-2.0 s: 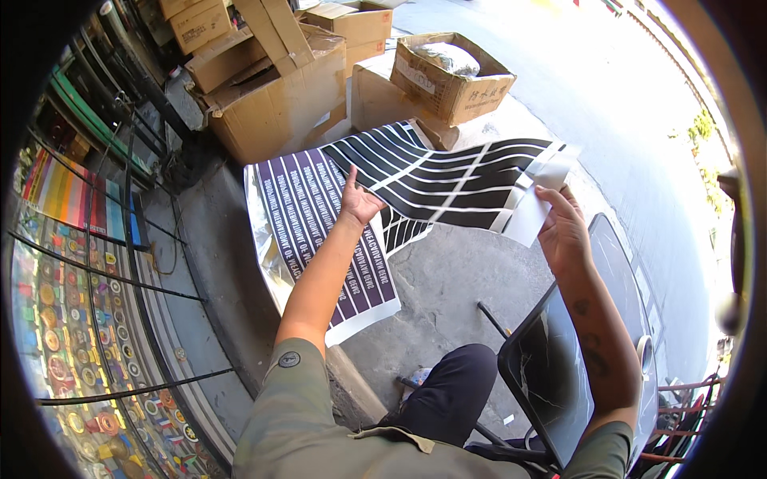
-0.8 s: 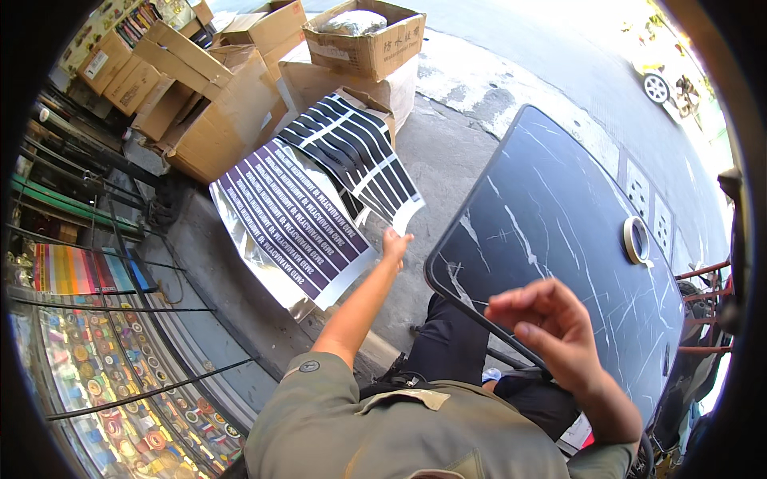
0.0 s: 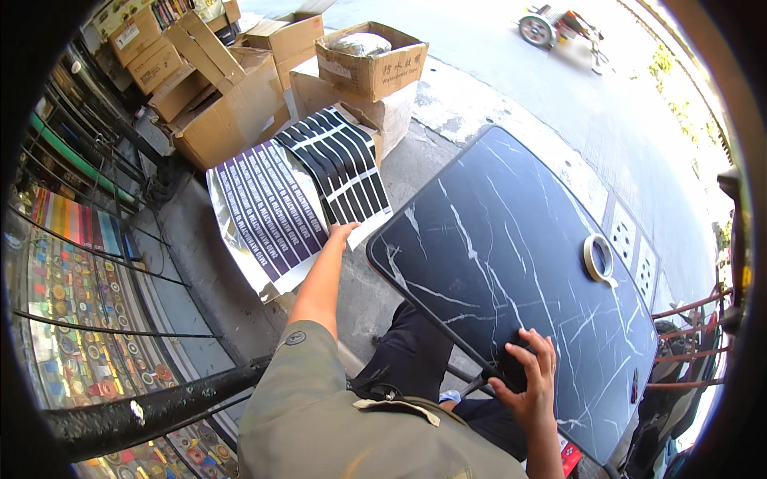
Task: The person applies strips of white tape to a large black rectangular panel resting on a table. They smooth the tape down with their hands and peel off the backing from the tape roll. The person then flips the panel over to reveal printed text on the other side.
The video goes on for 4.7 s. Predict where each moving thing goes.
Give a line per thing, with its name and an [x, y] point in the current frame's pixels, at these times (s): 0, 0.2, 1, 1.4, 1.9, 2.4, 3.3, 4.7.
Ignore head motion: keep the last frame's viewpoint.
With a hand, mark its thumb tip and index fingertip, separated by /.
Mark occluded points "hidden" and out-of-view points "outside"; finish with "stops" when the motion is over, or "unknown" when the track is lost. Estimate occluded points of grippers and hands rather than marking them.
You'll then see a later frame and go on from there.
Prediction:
purple Fun Run 2026 printed sheet: [266, 216] [266, 216] [266, 216] [266, 216] [273, 213] [278, 209] [371, 298] [624, 416]
small red and black snips: [635, 386] [635, 386] [635, 386] [635, 386] [635, 386] [635, 386] [635, 386] [637, 347]
left hand: [357, 223]/[345, 226] [354, 223]/[339, 219] [370, 209]/[367, 206] [373, 274]/[367, 278] [294, 248]/[300, 250] [309, 241]/[312, 238] [376, 276]/[399, 266] [535, 397]/[554, 350]
right hand: [491, 382]/[510, 349] [489, 390]/[508, 356] [492, 387]/[509, 352] [489, 380]/[506, 347] [487, 368]/[505, 336] [495, 375]/[528, 342] [390, 251]/[397, 217] [633, 345]/[634, 337]

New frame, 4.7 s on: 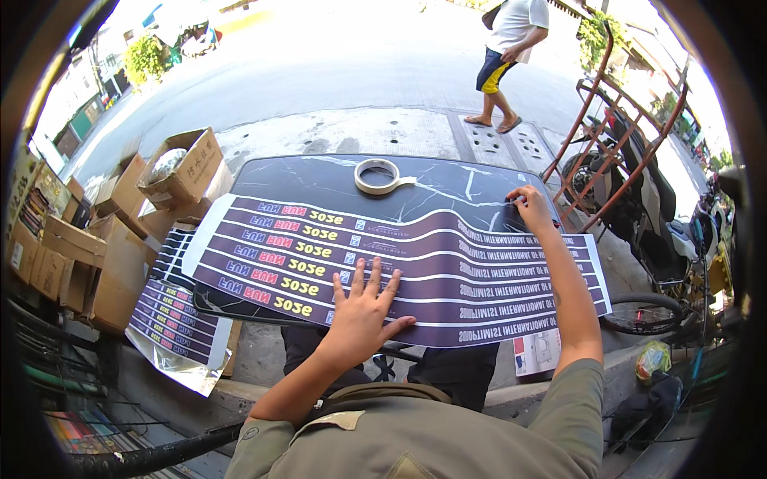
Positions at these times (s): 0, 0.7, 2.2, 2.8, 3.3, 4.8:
purple Fun Run 2026 printed sheet: [401, 269] [408, 279] [456, 267] [453, 266] [398, 262] hidden
left hand: [412, 320]/[395, 272] [448, 334]/[446, 278] [349, 300]/[337, 259] [291, 263]/[296, 247] [324, 285]/[321, 268] unknown
right hand: [516, 202]/[509, 195] [484, 199]/[499, 180] [620, 308]/[622, 308] [585, 411]/[587, 412] [529, 378]/[539, 366] [439, 347]/[458, 319]

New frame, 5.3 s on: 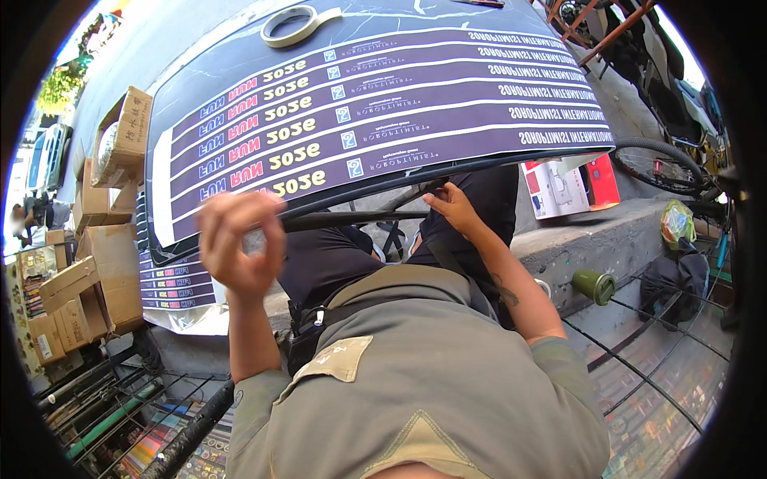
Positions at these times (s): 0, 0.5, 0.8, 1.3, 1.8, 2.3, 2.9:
left hand: [277, 212]/[285, 198] [378, 255]/[383, 253] [374, 256]/[377, 253] [374, 257]/[375, 252] [375, 252]/[375, 245] [377, 243]/[375, 234] [377, 243]/[373, 231]
right hand: [423, 196]/[426, 182] [449, 249]/[446, 235] [456, 242]/[448, 234] [453, 236]/[443, 235] [449, 229]/[439, 228] stops

